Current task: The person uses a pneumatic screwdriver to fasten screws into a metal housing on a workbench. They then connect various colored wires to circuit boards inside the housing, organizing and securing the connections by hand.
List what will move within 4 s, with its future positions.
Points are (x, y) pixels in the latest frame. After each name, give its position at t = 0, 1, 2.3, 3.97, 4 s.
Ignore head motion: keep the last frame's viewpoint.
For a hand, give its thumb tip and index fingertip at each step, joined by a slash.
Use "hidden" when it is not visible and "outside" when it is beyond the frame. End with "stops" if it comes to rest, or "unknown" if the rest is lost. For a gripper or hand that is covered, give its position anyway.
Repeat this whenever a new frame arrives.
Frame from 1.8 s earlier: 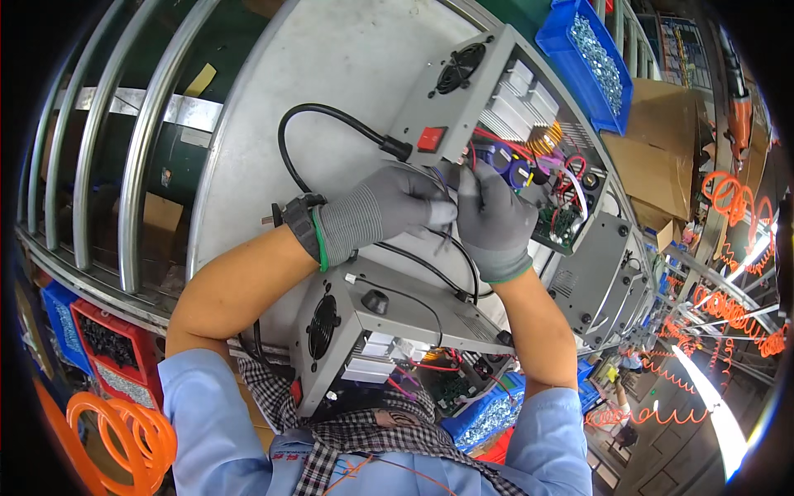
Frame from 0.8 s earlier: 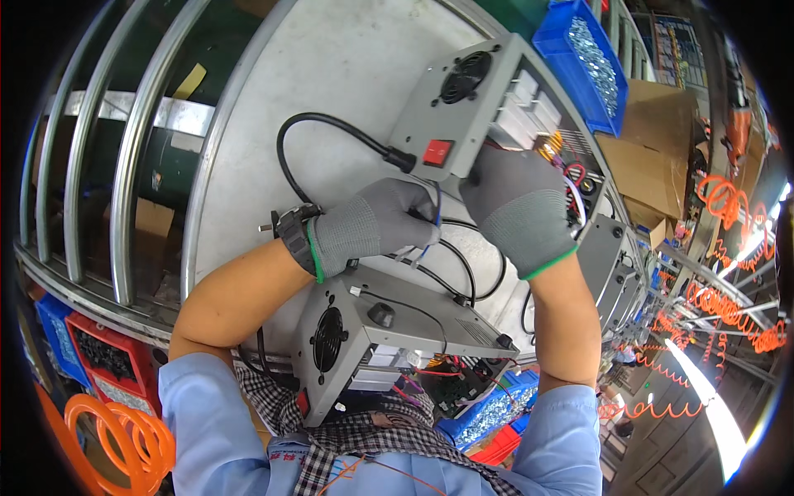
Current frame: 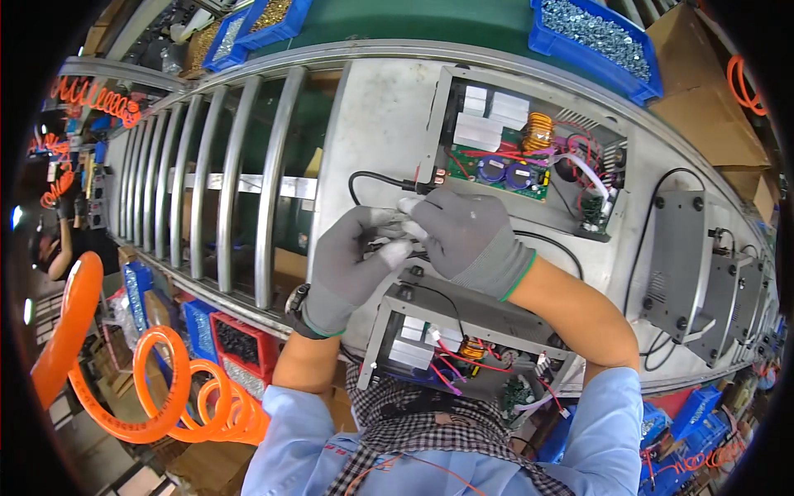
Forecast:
left hand: (400, 246)/(394, 218) (406, 215)/(405, 225) (387, 201)/(367, 163) (420, 191)/(410, 169) (420, 189)/(410, 166)
right hand: (424, 233)/(409, 207) (444, 226)/(435, 217) (458, 232)/(452, 216) (451, 195)/(457, 188) (453, 195)/(459, 188)

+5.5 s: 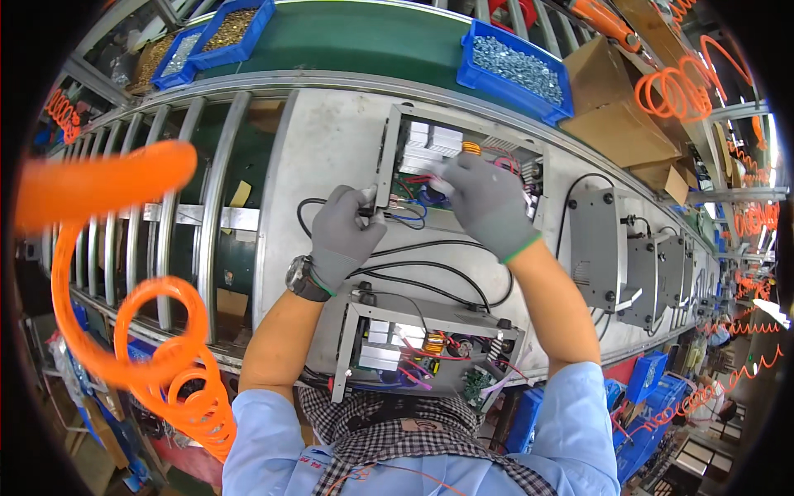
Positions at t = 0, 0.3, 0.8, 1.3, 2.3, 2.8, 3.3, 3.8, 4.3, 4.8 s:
open gray metal housing with circuit boards and wiring: (459, 167) (467, 170) (466, 172) (459, 167) (441, 173) (459, 171) (473, 181) (465, 172) stops
left hand: (378, 216)/(371, 195) (384, 215)/(376, 194) (380, 217)/(376, 192) (366, 218)/(363, 200) (352, 202)/(345, 193) (378, 218)/(368, 199) (382, 212)/(371, 195) stops
right hand: (450, 188)/(441, 178) (433, 187)/(431, 173) (413, 203)/(411, 193) (399, 208)/(398, 201) (418, 189)/(407, 175) (415, 208)/(412, 195) (433, 221)/(424, 216) (418, 221)/(414, 214) (413, 215)/(415, 210) (426, 216)/(427, 204)

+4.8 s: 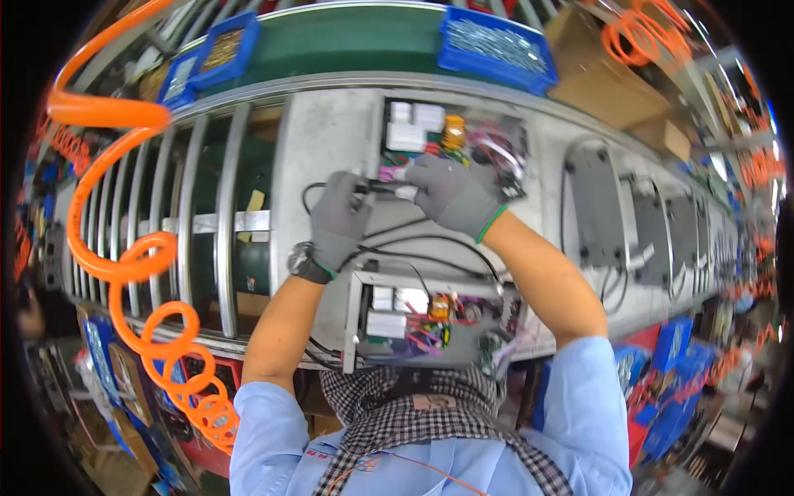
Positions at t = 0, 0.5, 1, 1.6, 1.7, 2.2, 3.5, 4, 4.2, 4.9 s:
left hand: (367, 200)/(356, 180) (351, 278)/(345, 245) (435, 380)/(436, 342) (455, 331)/(459, 309) (458, 332)/(460, 316) (424, 311)/(434, 288) (473, 319)/(468, 308) (462, 336)/(460, 327) (461, 335)/(462, 325) (467, 335)/(468, 320)
right hand: (409, 192)/(409, 182) (498, 330)/(526, 293) (472, 332)/(522, 264) (488, 322)/(502, 278) (482, 314)/(492, 278) (492, 290)/(488, 277) (496, 287)/(492, 271) (499, 287)/(496, 272) (499, 287)/(496, 268) (485, 292)/(487, 281)

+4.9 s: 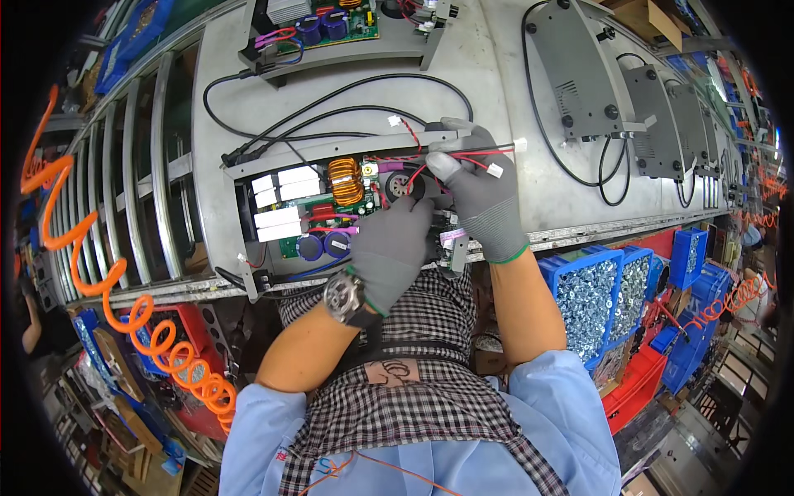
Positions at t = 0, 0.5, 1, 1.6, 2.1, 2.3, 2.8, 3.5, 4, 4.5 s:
left hand: (425, 232)/(424, 211) (411, 171)/(405, 155) (434, 169)/(431, 130) (426, 200)/(425, 185) (418, 236)/(420, 216) (422, 236)/(419, 215) (426, 237)/(428, 209) (441, 172)/(442, 147) (433, 199)/(428, 181) (427, 223)/(433, 203)
right hand: (433, 160)/(435, 148) (455, 172)/(458, 152) (452, 160)/(445, 148) (455, 138)/(446, 131) (453, 138)/(441, 131) (449, 138)/(437, 132) (440, 141)/(431, 133) (461, 171)/(464, 142) (453, 184)/(454, 182) (447, 127)/(429, 118)

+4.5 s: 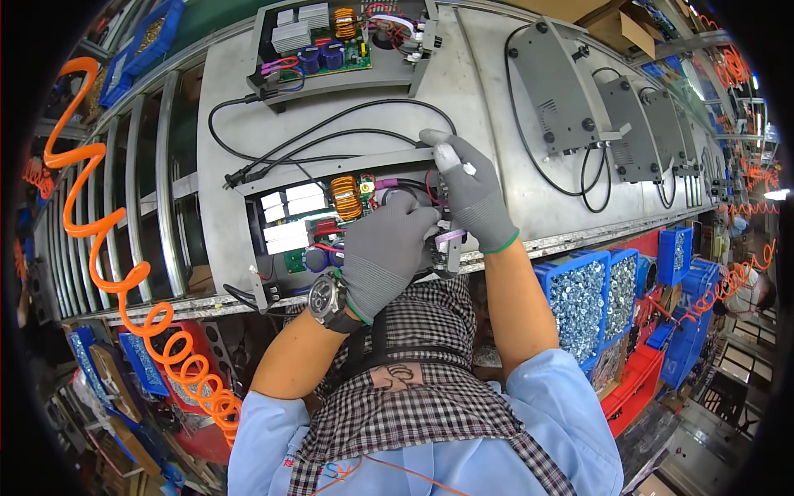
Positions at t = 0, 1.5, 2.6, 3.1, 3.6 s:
open gray metal housing with circuit boards and wiring: (350, 223) (343, 204) (330, 216) stops
left hand: (426, 237)/(430, 218) (423, 185)/(424, 167) (394, 245)/(399, 236) stops
right hand: (440, 147)/(423, 141) (423, 211)/(456, 184) (447, 172)/(411, 158) (432, 176)/(409, 166) (431, 177)/(406, 165)

